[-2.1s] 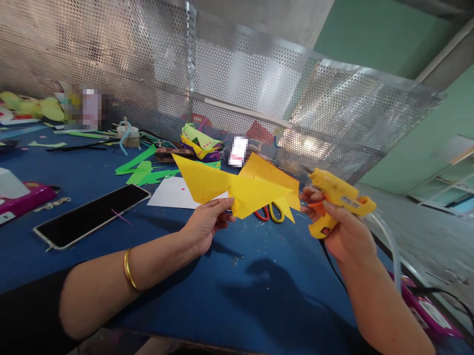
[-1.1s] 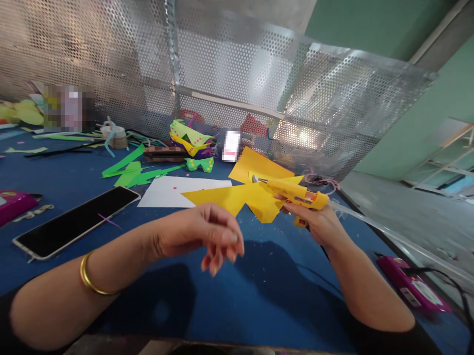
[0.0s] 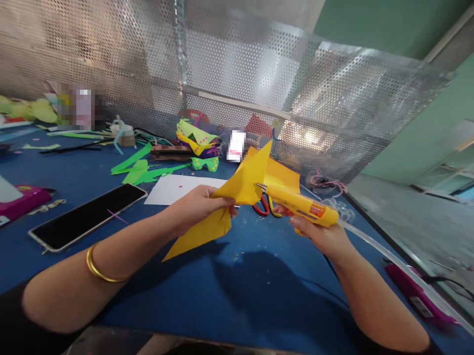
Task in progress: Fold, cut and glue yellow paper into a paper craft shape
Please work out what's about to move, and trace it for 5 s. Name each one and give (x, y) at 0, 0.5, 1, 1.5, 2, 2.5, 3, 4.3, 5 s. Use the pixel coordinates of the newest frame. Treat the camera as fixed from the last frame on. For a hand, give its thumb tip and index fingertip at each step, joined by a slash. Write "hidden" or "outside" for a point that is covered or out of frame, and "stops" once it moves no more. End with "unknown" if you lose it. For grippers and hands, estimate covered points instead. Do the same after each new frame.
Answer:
yellow hot glue gun: (301, 206) (294, 213) (285, 215) stops
left hand: (241, 202)/(238, 214) (235, 196)/(231, 204) stops
right hand: (286, 216)/(279, 208) (280, 221)/(274, 214) (271, 225)/(273, 224) (269, 225)/(275, 225) (268, 226)/(276, 222) (269, 226)/(274, 221) stops

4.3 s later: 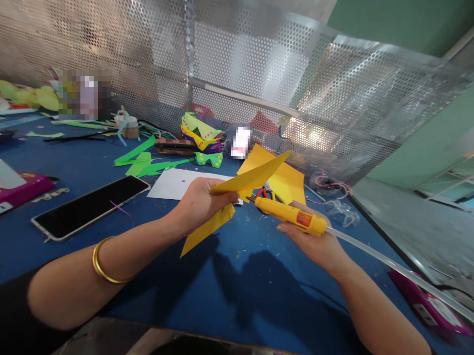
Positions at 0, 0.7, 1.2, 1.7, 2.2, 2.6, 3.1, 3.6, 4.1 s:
folded yellow paper shape: (228, 194) (227, 195) (225, 194) (223, 193) (225, 197) (224, 198) (225, 202) (230, 208) (235, 220)
yellow hot glue gun: (291, 216) (292, 215) (291, 215) (291, 213) (337, 192) (347, 200) (350, 203) (358, 209) (358, 209)
left hand: (241, 196)/(238, 202) (242, 195)/(238, 203) (243, 194)/(237, 200) (239, 190)/(236, 196) (242, 195)/(237, 200) (242, 196)/(237, 203) (244, 198)/(238, 204) (250, 203)/(245, 212) (256, 218)/(253, 227)
right hand: (275, 225)/(280, 221) (275, 223)/(280, 218) (275, 224)/(281, 218) (276, 223)/(277, 217) (325, 197)/(324, 201) (342, 206)/(350, 206) unknown

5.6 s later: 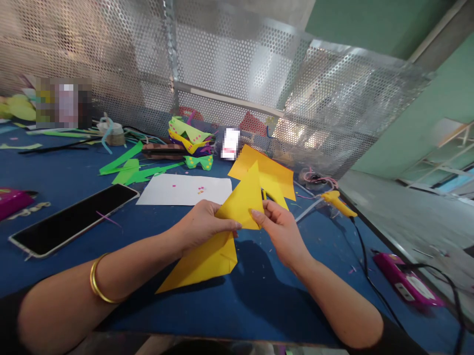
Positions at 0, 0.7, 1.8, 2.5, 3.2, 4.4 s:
right hand: (249, 212)/(247, 208) (250, 217)/(252, 209) (246, 221)/(246, 211) (245, 218)/(247, 210) (246, 217)/(249, 211) (257, 205)/(253, 212)

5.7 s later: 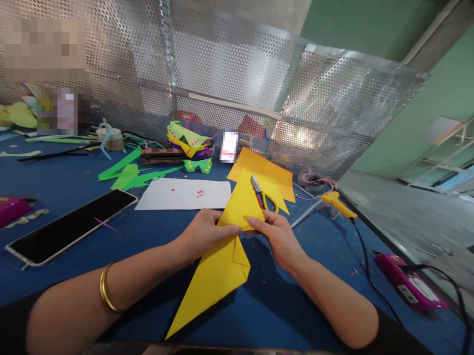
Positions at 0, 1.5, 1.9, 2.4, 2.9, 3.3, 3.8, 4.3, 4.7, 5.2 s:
left hand: (245, 231)/(241, 234) (244, 224)/(241, 230) (243, 224)/(241, 227) (245, 227)/(242, 229) (246, 229)/(243, 231) (247, 235)/(244, 238) (249, 234)/(240, 239) (247, 234)/(236, 241) (248, 235)/(238, 239) (249, 237)/(237, 243)
right hand: (247, 219)/(244, 217) (252, 213)/(254, 225) (250, 214)/(251, 227) (249, 215)/(250, 228) (248, 217)/(250, 230) (248, 217)/(248, 224) (248, 218)/(247, 222) (246, 219)/(243, 222) stops

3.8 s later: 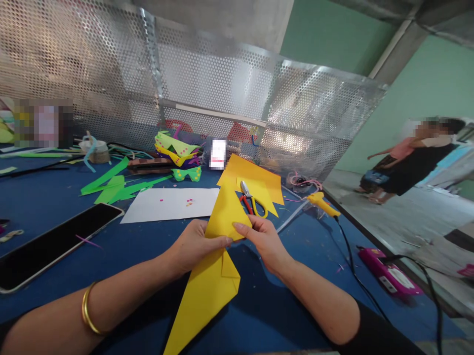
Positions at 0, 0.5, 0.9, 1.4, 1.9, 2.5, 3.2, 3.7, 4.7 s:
right hand: (235, 224)/(235, 228) (233, 226)/(231, 229) (234, 224)/(234, 228) (232, 226)/(232, 231) (231, 228)/(235, 239) (233, 224)/(238, 237) (230, 230)/(230, 232) (230, 229)/(230, 236) (232, 228)/(232, 228)

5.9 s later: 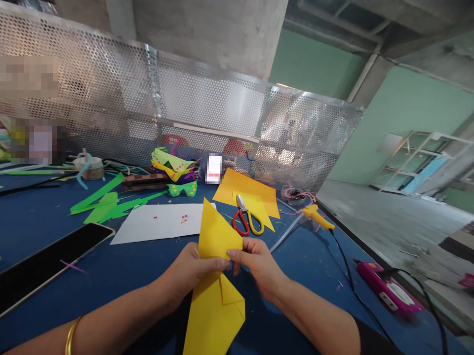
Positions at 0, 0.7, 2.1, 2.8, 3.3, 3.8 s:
folded yellow paper shape: (215, 273) (219, 275) (212, 254) (215, 253) (217, 256) (222, 276)
left hand: (233, 265)/(232, 268) (237, 268)/(232, 268) (222, 234)/(220, 240) (224, 242)/(222, 240) (229, 245)/(227, 243) (234, 265)/(236, 257)
right hand: (226, 252)/(230, 261) (231, 243)/(232, 247) (221, 256)/(229, 268) (227, 247)/(237, 261) (230, 241)/(233, 255) (229, 245)/(229, 253)

